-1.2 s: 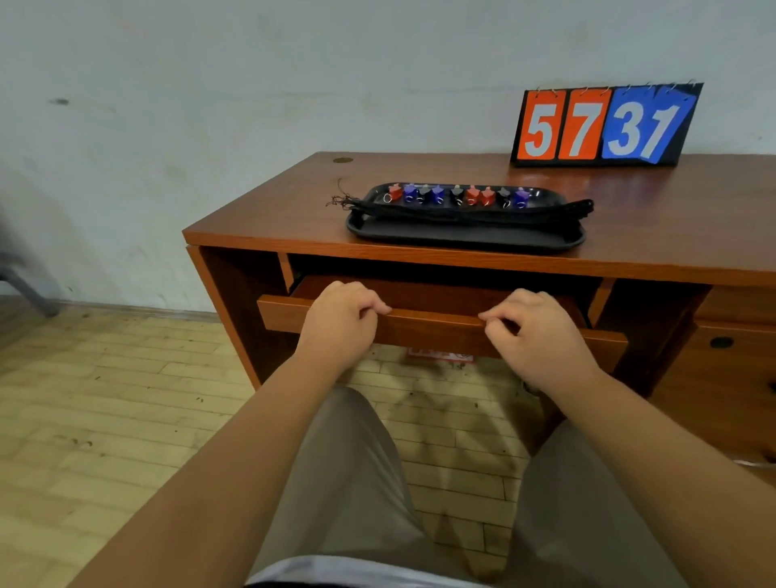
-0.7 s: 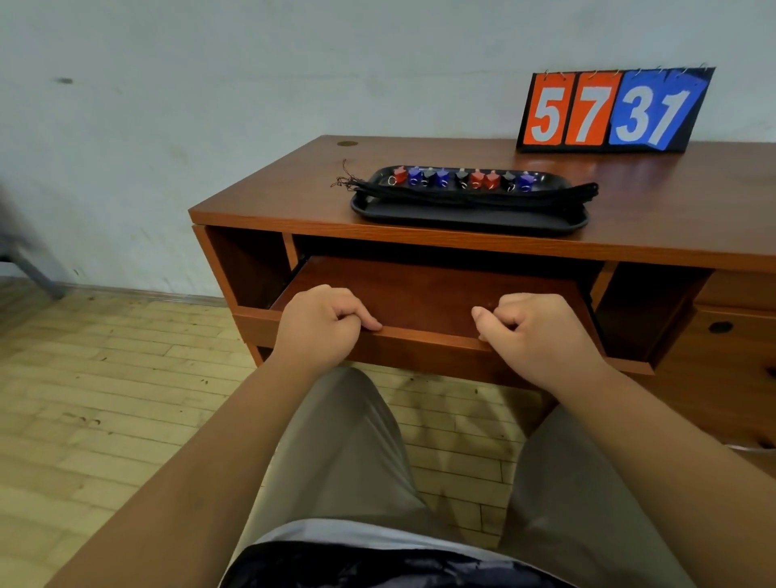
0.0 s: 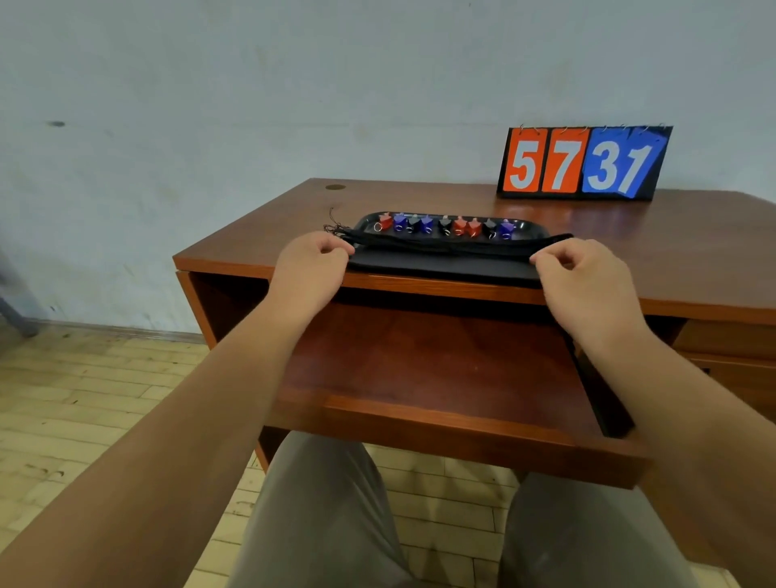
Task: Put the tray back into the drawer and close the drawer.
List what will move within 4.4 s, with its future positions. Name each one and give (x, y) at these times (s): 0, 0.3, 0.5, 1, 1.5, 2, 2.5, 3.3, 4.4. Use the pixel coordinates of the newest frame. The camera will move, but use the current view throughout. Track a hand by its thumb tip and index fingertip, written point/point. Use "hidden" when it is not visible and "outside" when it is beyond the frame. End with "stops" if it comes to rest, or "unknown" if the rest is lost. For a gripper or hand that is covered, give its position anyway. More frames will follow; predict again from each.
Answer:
black tray with whistles and lanyards: (449, 247) (451, 246) (453, 245) (443, 268) (424, 300) (400, 332) (395, 364) (394, 350) (396, 345)
left hand: (334, 254)/(358, 248) (342, 248)/(342, 254) (335, 244)/(330, 239) (311, 244)/(311, 247) (306, 247)/(304, 269) (276, 263)/(270, 294) (273, 295)/(271, 325) (278, 293)/(282, 330) (288, 325)/(264, 307)
right hand: (547, 250)/(531, 259) (570, 243)/(583, 240) (567, 235)/(567, 248) (576, 244)/(573, 259) (560, 240)/(550, 289) (551, 264)/(547, 317) (534, 306)/(544, 365) (514, 331)/(517, 358) (519, 331)/(522, 323)

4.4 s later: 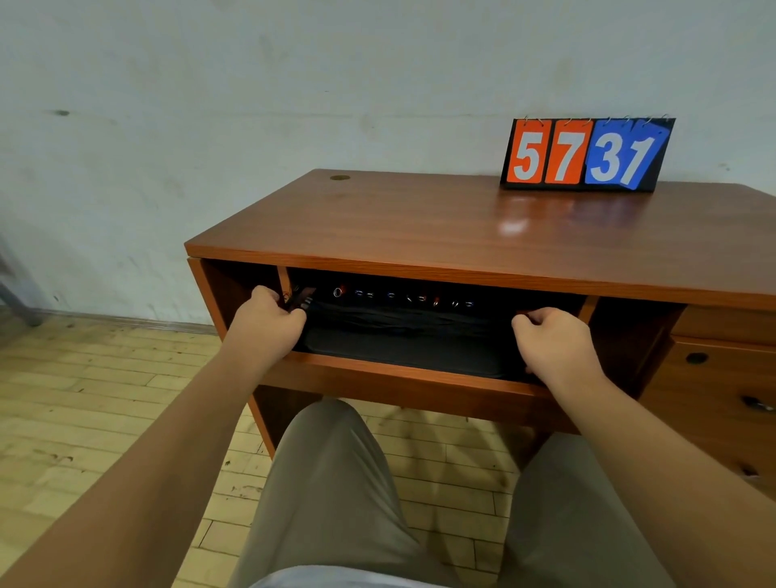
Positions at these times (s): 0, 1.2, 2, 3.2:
wooden sliding desk drawer: (410, 386) (426, 374) (430, 331) (432, 316)
left hand: (299, 311)/(275, 293) (380, 364)/(394, 352) (385, 347)/(395, 308) (388, 339)/(394, 295)
right hand: (523, 316)/(526, 309) (480, 370)/(467, 363) (470, 355)/(475, 315) (471, 349)/(479, 308)

